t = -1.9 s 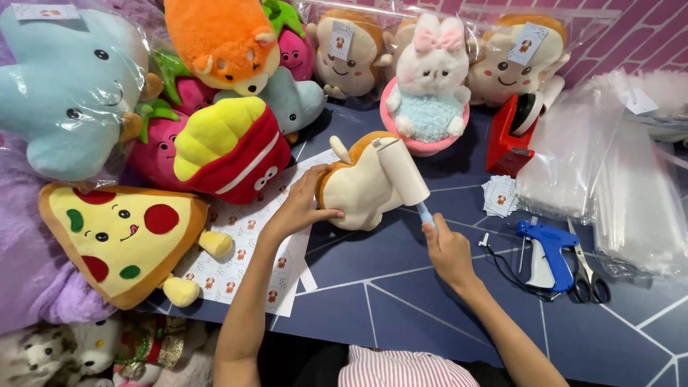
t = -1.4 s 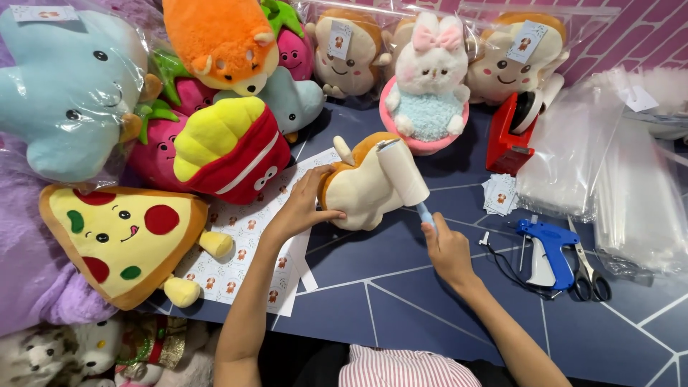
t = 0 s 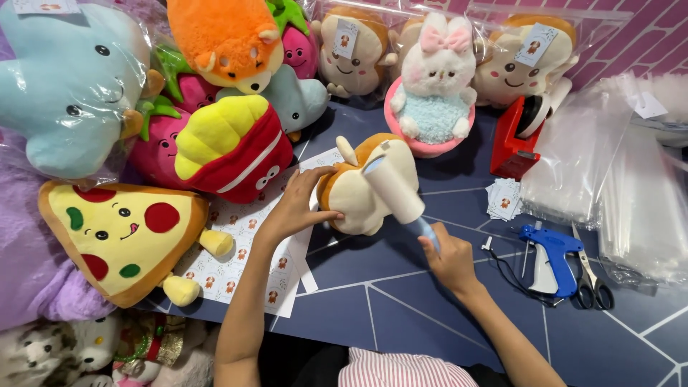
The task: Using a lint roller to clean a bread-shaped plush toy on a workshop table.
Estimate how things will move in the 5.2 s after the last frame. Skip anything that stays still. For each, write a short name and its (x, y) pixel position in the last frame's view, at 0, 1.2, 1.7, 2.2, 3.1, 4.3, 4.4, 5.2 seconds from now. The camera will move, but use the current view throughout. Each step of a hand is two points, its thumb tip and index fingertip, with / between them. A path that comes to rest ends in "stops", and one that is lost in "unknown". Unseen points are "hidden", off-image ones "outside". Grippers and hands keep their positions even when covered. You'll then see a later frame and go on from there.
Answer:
lint roller with blue handle: (400, 196) (420, 179) (400, 191) (398, 192) (389, 200) (385, 197) (411, 181) (385, 199)
right hand: (421, 237)/(430, 239) (433, 224)/(439, 230) (419, 234)/(428, 237) (418, 233)/(426, 233) (414, 239)/(423, 232) (409, 238)/(422, 240) (422, 225)/(433, 230) (411, 233)/(424, 235)

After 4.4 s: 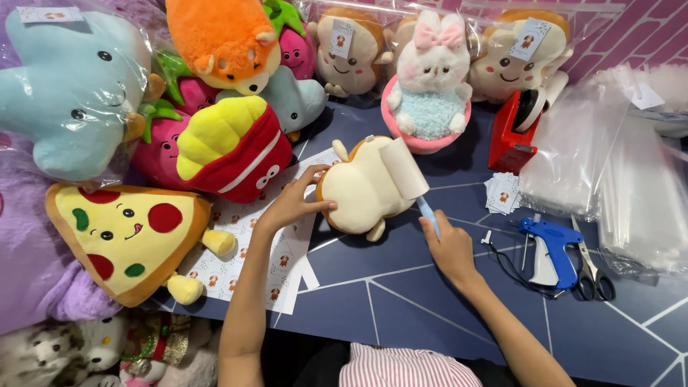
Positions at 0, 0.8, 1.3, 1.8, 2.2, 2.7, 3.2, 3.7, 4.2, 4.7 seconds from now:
lint roller with blue handle: (409, 177) (383, 196) (399, 181) (407, 176) (398, 178) (408, 170) (411, 172) stops
left hand: (340, 208)/(332, 168) (341, 211)/(332, 169) (341, 212)/(333, 169) (337, 213)/(328, 170) (338, 212)/(330, 170) (338, 212)/(330, 171) (340, 211)/(332, 169) (342, 210)/(331, 168) (341, 208)/(339, 176) (351, 237)/(341, 179)

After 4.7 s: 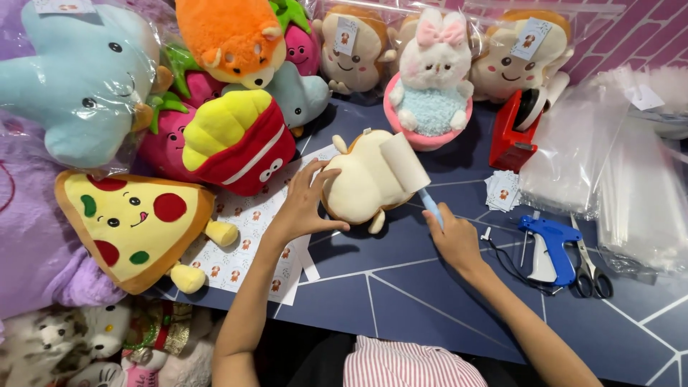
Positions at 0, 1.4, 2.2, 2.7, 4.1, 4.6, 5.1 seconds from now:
bread-shaped plush toy: (367, 178) (355, 160) (359, 158) (353, 163) (359, 172) (360, 171) (365, 169)
lint roller with blue handle: (410, 172) (401, 178) (374, 200) (390, 189) (407, 173) (402, 176) (389, 184)
left hand: (350, 229)/(341, 172) (344, 206)/(325, 157) (347, 203)/(320, 152) (349, 206)/(319, 160) (354, 215)/(326, 168) (354, 215)/(330, 167) (350, 216)/(329, 154)
right hand: (425, 215)/(437, 218) (416, 217)/(429, 220) (398, 235)/(413, 233) (407, 229)/(421, 231) (417, 216)/(428, 222) (416, 217)/(426, 220) (407, 224)/(422, 223)

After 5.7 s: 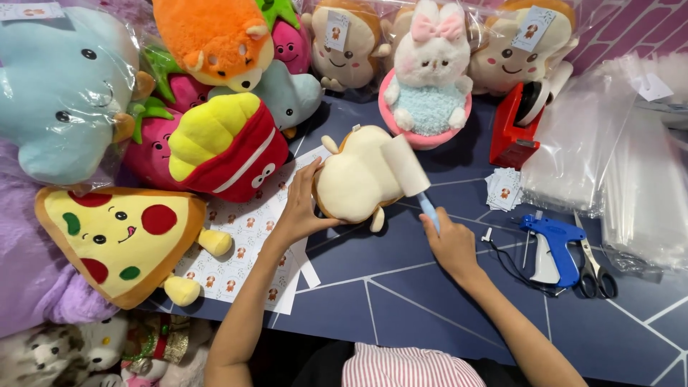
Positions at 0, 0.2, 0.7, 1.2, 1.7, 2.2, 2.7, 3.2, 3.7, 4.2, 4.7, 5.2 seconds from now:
lint roller with blue handle: (410, 174) (390, 188) (381, 196) (397, 185) (405, 180) (402, 183) (394, 185) (385, 193) (389, 190) (387, 190) (388, 188) (395, 183)
left hand: (348, 226)/(321, 157) (345, 225)/(325, 161) (346, 225)/(325, 160) (345, 225)/(325, 161) (325, 223)/(317, 165) (327, 225)/(317, 167) (332, 227)/(318, 166) (335, 230)/(320, 168) (338, 231)/(324, 170) stops
right hand: (421, 220)/(436, 221) (407, 231)/(423, 231) (401, 236)/(416, 234) (412, 228)/(428, 229) (419, 223)/(431, 225) (416, 225)/(430, 228) (411, 228)/(425, 227) (405, 235)/(419, 234) (407, 231)/(421, 231) (405, 232)/(419, 231) (406, 230)/(419, 230) (409, 225)/(425, 225)

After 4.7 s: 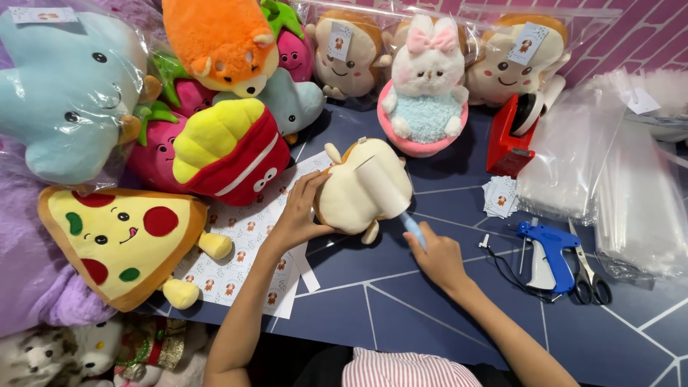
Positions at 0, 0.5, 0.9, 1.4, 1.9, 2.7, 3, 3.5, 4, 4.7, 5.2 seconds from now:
lint roller with blue handle: (388, 193) (395, 189) (409, 180) (407, 181) (389, 193) (406, 182) stops
right hand: (406, 235)/(418, 236) (409, 231)/(425, 231) (419, 225)/(433, 227) (419, 225)/(432, 227) (409, 232)/(423, 233) (419, 222)/(433, 226) (417, 222)/(428, 225) (419, 223)/(429, 226) (419, 221)/(428, 225) (420, 222)/(428, 221) (419, 228)/(424, 221)

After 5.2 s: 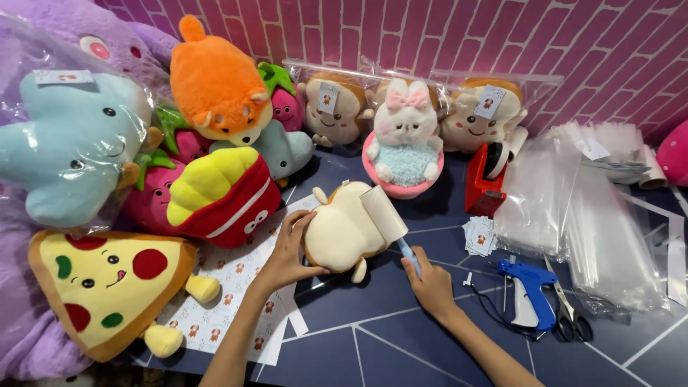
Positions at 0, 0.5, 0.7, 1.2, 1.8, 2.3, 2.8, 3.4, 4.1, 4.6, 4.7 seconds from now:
lint roller with blue handle: (388, 221) (385, 224) (387, 222) (391, 218) (391, 221) (400, 216) (399, 219) (404, 215) (393, 222) stops
left hand: (331, 273)/(315, 214) (307, 217)/(297, 206) (305, 211)/(309, 216) (305, 212)/(311, 219) (327, 231)/(311, 217) (335, 253)/(312, 208) stops
right hand: (405, 261)/(410, 254) (401, 259)/(404, 261) (406, 255)/(405, 261) (408, 252)/(404, 258) (408, 255)/(410, 264) (412, 253)/(416, 259) (415, 256)/(423, 258) (415, 256)/(415, 258) stops

